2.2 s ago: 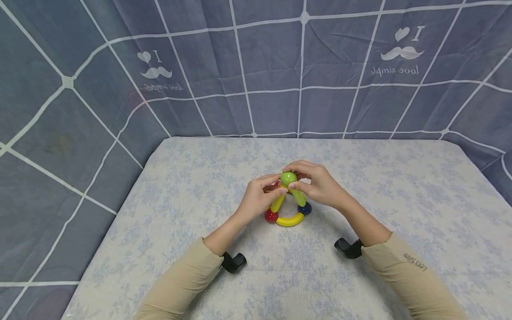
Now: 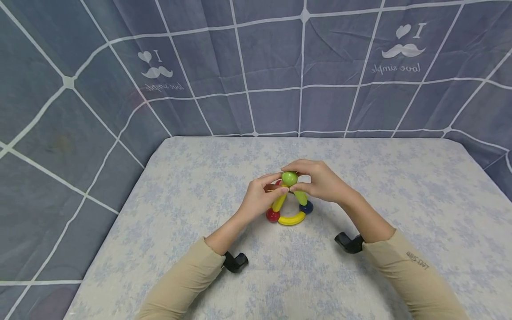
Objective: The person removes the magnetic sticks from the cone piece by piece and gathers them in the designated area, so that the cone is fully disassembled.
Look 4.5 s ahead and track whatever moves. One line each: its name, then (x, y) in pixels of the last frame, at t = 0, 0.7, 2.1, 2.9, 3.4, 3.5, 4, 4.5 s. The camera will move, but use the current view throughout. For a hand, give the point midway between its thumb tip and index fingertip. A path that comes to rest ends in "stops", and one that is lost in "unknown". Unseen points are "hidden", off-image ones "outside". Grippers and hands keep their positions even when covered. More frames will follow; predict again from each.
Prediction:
green magnetic ball: (290, 178) (289, 177) (299, 164) (343, 161) (360, 164) (360, 165) (364, 167) (364, 170)
right hand: (283, 182) (284, 181) (294, 167) (337, 162) (354, 165) (355, 165) (359, 165) (358, 169)

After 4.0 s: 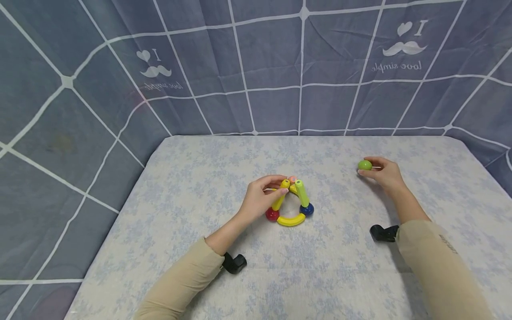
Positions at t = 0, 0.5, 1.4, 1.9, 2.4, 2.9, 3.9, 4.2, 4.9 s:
light green magnetic stick: (302, 193) (302, 193) (302, 193) (302, 193) (302, 193) (302, 193) (303, 191) (306, 189) (309, 184)
right hand: (359, 164) (358, 168) (358, 164) (365, 159) (359, 159) (321, 185) (299, 202) (301, 199) (302, 193)

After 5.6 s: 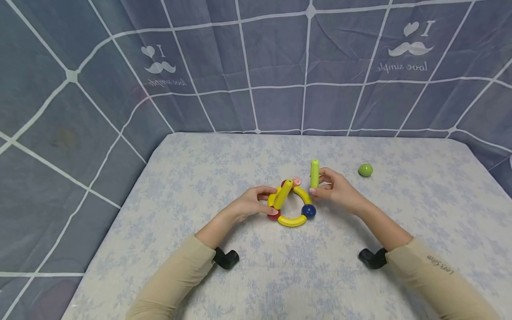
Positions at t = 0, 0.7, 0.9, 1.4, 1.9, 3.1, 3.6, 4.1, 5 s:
light green magnetic stick: (314, 174) (345, 164) (357, 164) (384, 164) (389, 165) (383, 163) (379, 166) stops
right hand: (309, 184) (340, 174) (353, 174) (377, 174) (383, 174) (381, 170) (379, 171) (385, 163) (300, 181)

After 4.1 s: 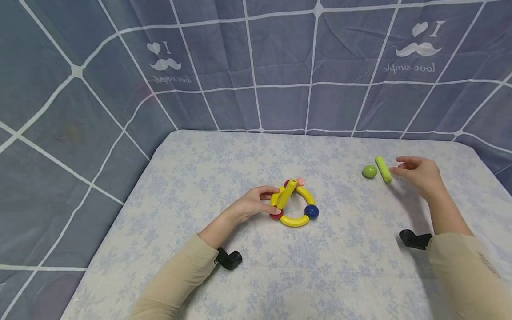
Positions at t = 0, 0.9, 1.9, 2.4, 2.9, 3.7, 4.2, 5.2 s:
salmon pink magnetic stick: (300, 182) (300, 182) (297, 171) (295, 163) (294, 163) (299, 157) (324, 146) (382, 142)
right hand: (390, 164) (304, 181) (291, 178) (290, 168) (289, 168) (295, 163) (321, 151) (378, 147)

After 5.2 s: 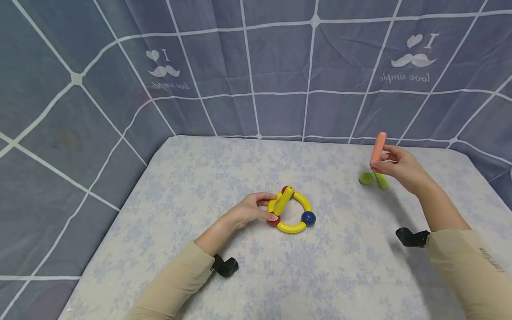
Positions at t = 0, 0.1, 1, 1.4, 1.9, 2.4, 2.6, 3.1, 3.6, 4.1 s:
salmon pink magnetic stick: (378, 149) (383, 151) (397, 168) (392, 173) (389, 173) stops
right hand: (374, 154) (380, 155) (394, 173) (392, 179) (390, 179) (390, 180) (390, 180) (390, 178) (383, 171) (344, 176)

